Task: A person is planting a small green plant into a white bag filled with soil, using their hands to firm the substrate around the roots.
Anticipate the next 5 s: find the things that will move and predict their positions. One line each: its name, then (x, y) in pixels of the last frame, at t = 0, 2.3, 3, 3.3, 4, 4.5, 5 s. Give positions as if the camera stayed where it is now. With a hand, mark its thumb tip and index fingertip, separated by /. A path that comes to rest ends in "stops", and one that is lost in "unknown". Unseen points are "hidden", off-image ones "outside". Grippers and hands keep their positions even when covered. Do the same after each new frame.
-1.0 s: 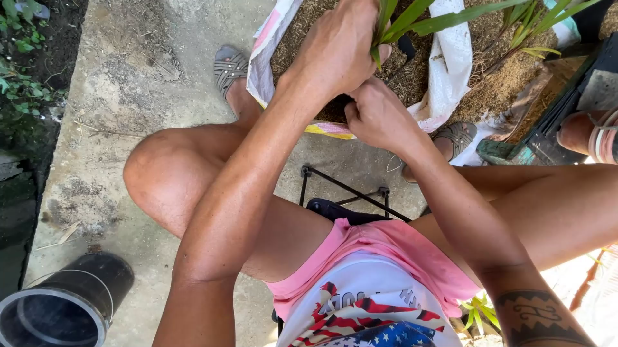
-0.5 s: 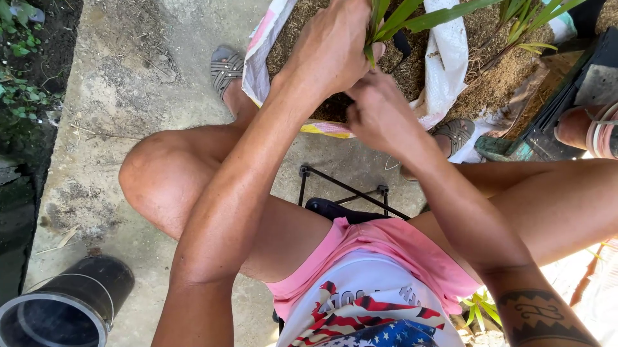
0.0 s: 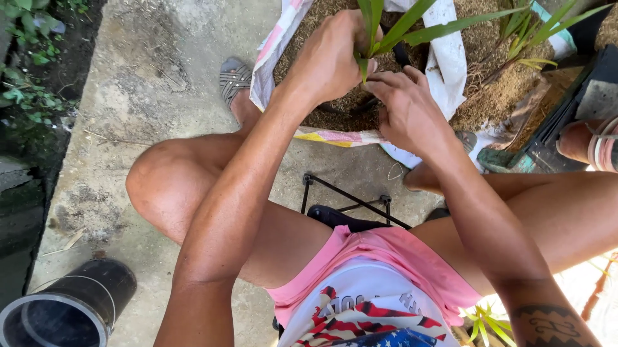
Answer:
small green plant with long leaves: (373, 48) (373, 22) (381, 29) (375, 32) (377, 34) stops
left hand: (371, 62)/(373, 48) (383, 31)/(378, 36) (384, 42)/(380, 41) (380, 42)/(373, 32) (371, 49)/(367, 43) (376, 54)/(365, 34) (375, 55)/(363, 32)

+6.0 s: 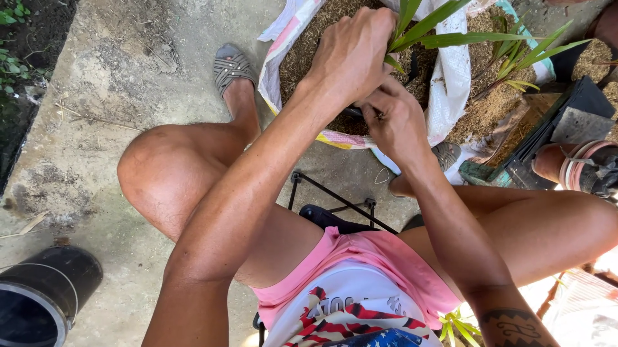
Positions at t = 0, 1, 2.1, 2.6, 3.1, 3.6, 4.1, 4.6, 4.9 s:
left hand: (389, 62)/(383, 39) (388, 56)/(386, 46) (400, 52)/(390, 55) (402, 56)/(399, 46) (391, 57)/(387, 54) (381, 58)/(374, 47) (375, 52)/(368, 38) (373, 54)/(376, 38) (366, 53)/(366, 42)
right hand: (365, 101)/(355, 96) (370, 95)/(366, 94) outside (590, 162)/(585, 157) (531, 72)/(535, 70) (386, 79)/(383, 75) (351, 94)/(353, 74) (358, 92)/(349, 79) (362, 103)/(350, 88)

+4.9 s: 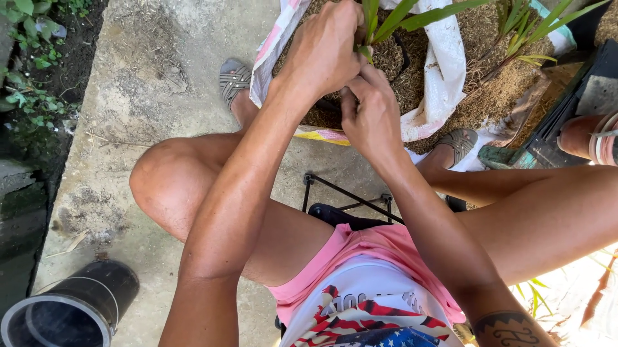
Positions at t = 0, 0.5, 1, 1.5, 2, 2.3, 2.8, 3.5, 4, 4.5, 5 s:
small green plant with long leaves: (373, 35) (366, 40) (364, 46) (365, 49) (360, 48) stops
left hand: (350, 52)/(348, 42) (363, 53)/(357, 37) (351, 61)/(356, 43) (335, 63)/(355, 55) (336, 56)/(350, 43) (333, 71)/(340, 68) (341, 87)/(347, 95) (350, 94)/(342, 93) (351, 95)/(340, 89) (329, 94)/(331, 80) (351, 96)/(352, 107)
right hand: (352, 101)/(339, 87) (388, 97)/(370, 70) (381, 56)/(361, 46) (400, 77)/(367, 53) (387, 67)/(366, 63) (404, 84)/(372, 63) (396, 95)/(369, 76) (377, 75)/(374, 60) (383, 55)/(379, 60) (397, 84)/(369, 75) (366, 113)/(360, 105)

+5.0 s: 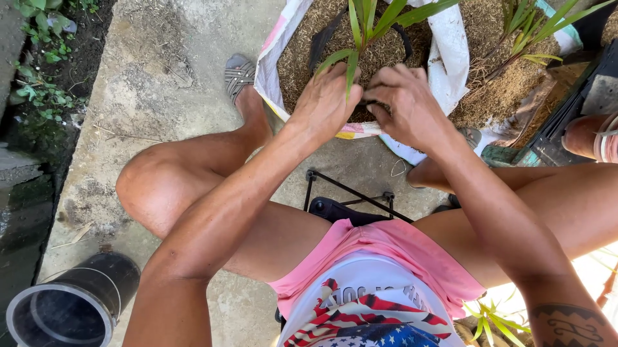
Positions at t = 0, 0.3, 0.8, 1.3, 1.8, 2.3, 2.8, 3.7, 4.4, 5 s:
small green plant with long leaves: (363, 44) (363, 44) (363, 44) (363, 44) (363, 44) (363, 44) (365, 25) (359, 40) (354, 42) (358, 46)
left hand: (356, 87)/(356, 98) (354, 97)/(356, 107) (343, 105)/(362, 106) (315, 74)/(309, 77) (309, 74)/(308, 77) (303, 51)/(306, 62) (316, 48)/(308, 43) (321, 42)/(321, 44) (315, 31)/(324, 36) (331, 22)/(333, 33)
right hand: (370, 105)/(364, 96) (372, 105)/(373, 95) (386, 105)/(380, 109) (366, 108)/(336, 87) (338, 106)/(333, 95) (324, 99)/(316, 62) (398, 73)/(366, 44) (361, 68)/(360, 65) (371, 60)/(366, 58) (379, 61)/(366, 55)

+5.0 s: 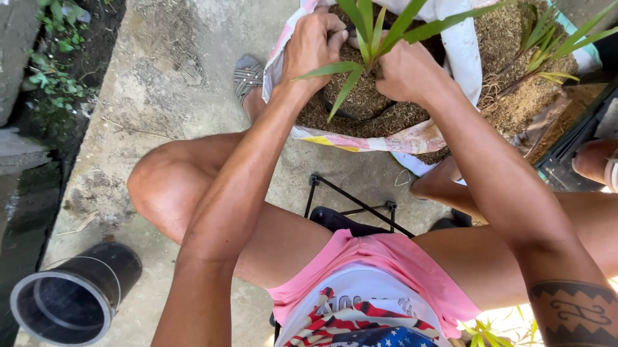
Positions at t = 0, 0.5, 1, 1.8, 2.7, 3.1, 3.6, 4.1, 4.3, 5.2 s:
left hand: (344, 32)/(345, 43) (348, 34)/(355, 29) (384, 163)/(390, 143) (425, 76)/(416, 47) (410, 73)/(400, 38) (408, 71)/(402, 49) (420, 72)/(411, 70) (414, 83)/(412, 84) (374, 115)/(386, 101) (344, 118)/(352, 123)
right hand: (390, 72)/(378, 65) (415, 60)/(381, 40) (424, 60)/(417, 67) (431, 67)/(416, 60) (425, 70)/(420, 66) (425, 75)/(420, 86) (428, 78)/(420, 77) (433, 74)/(424, 73) (418, 96)/(404, 75) (365, 123)/(364, 118)

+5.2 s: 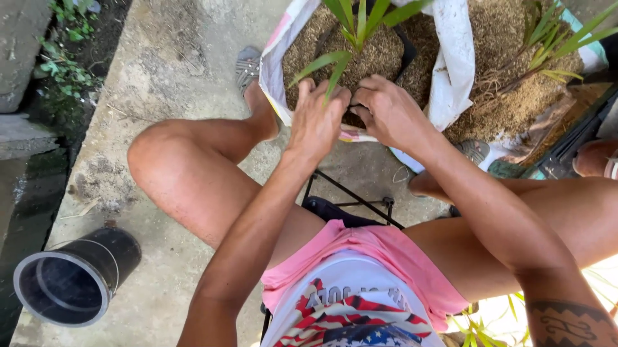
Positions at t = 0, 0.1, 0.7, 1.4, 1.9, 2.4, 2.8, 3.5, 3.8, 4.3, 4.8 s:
left hand: (336, 106)/(344, 112) (337, 107)/(346, 110) (319, 84)/(321, 96) (316, 69)/(312, 68) (319, 51)/(316, 50) (332, 28)/(334, 19) (350, 22)/(365, 15) (346, 24)/(353, 22) (348, 26)/(348, 23) (335, 24)/(342, 9) (323, 92)/(351, 50)
right hand: (357, 113)/(356, 107) (359, 111)/(357, 106) (356, 105)/(323, 95) (335, 87)/(322, 68) (354, 84)/(339, 57) (378, 48)/(355, 43) (396, 53)/(366, 42) (404, 70)/(395, 61) (403, 74)/(390, 73) (390, 72)/(386, 30) (362, 72)/(364, 44)

